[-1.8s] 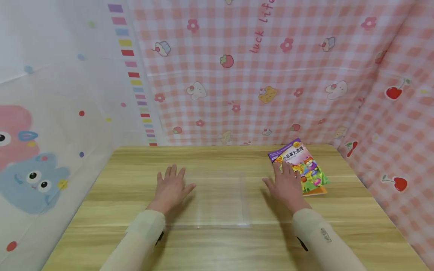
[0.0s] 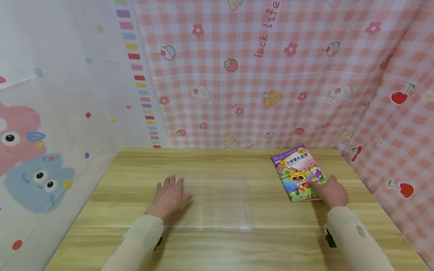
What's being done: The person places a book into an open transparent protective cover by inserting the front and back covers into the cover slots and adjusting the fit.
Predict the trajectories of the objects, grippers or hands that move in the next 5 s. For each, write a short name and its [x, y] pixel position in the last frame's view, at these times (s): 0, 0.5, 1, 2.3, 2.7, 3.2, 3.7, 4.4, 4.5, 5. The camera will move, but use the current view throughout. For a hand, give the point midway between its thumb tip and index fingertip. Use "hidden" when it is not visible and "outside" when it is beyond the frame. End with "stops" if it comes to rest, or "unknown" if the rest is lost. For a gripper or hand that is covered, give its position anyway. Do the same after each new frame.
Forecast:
colorful children's book: [300, 173] [299, 175] [302, 177] [303, 176] [302, 177] [302, 178] [283, 177] [253, 177] [246, 180] [230, 195]
right hand: [316, 178] [311, 188] [311, 190] [312, 187] [315, 184] [310, 183] unknown

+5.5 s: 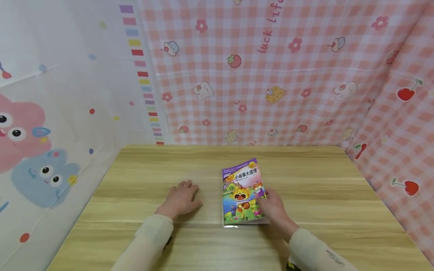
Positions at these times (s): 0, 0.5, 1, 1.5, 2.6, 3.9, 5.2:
colorful children's book: [243, 193] [241, 194] [241, 196] [240, 194] [236, 196] stops
right hand: [255, 193] [253, 195] [255, 194] [256, 191] [240, 168] [208, 184] [206, 193]

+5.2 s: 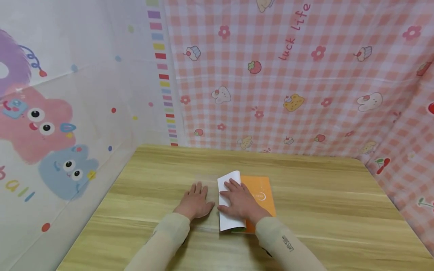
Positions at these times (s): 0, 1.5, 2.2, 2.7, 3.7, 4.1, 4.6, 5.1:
transparent plastic book cover: [212, 197] [212, 197] [212, 197] [212, 197] [212, 197] [206, 197] [204, 200] [202, 204]

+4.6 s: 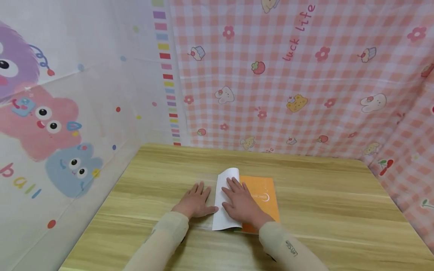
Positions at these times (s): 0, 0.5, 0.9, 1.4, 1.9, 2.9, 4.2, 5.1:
colorful children's book: [245, 202] [244, 203] [244, 203] [241, 204] [240, 205] [239, 205] hidden [231, 205]
transparent plastic book cover: [210, 197] [208, 199] [206, 200] [198, 221] [196, 222] hidden hidden hidden

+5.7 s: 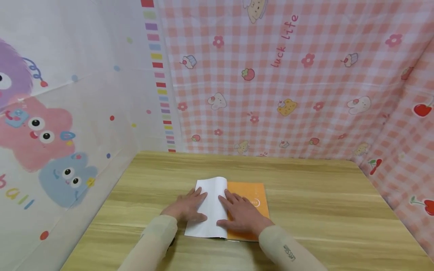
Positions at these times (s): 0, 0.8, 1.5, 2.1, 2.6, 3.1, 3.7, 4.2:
left hand: [207, 202] [208, 203] [220, 204] [219, 206] [219, 206] [219, 207] [245, 192] [239, 189]
right hand: [217, 205] [214, 207] [226, 202] [269, 196] [269, 198] [265, 195] [254, 181] [259, 183]

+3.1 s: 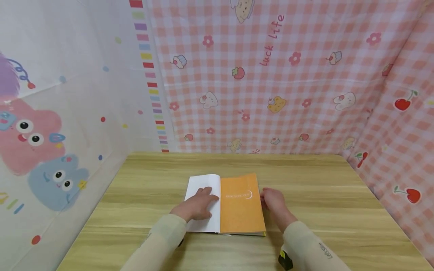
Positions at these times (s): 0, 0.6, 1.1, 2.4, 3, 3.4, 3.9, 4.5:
left hand: [213, 204] [238, 189] [232, 186] [221, 176] [222, 175] [214, 175] [197, 178] [215, 199]
right hand: [258, 191] [247, 178] [252, 180] [230, 180] [230, 179] [243, 175] [248, 181] [241, 180]

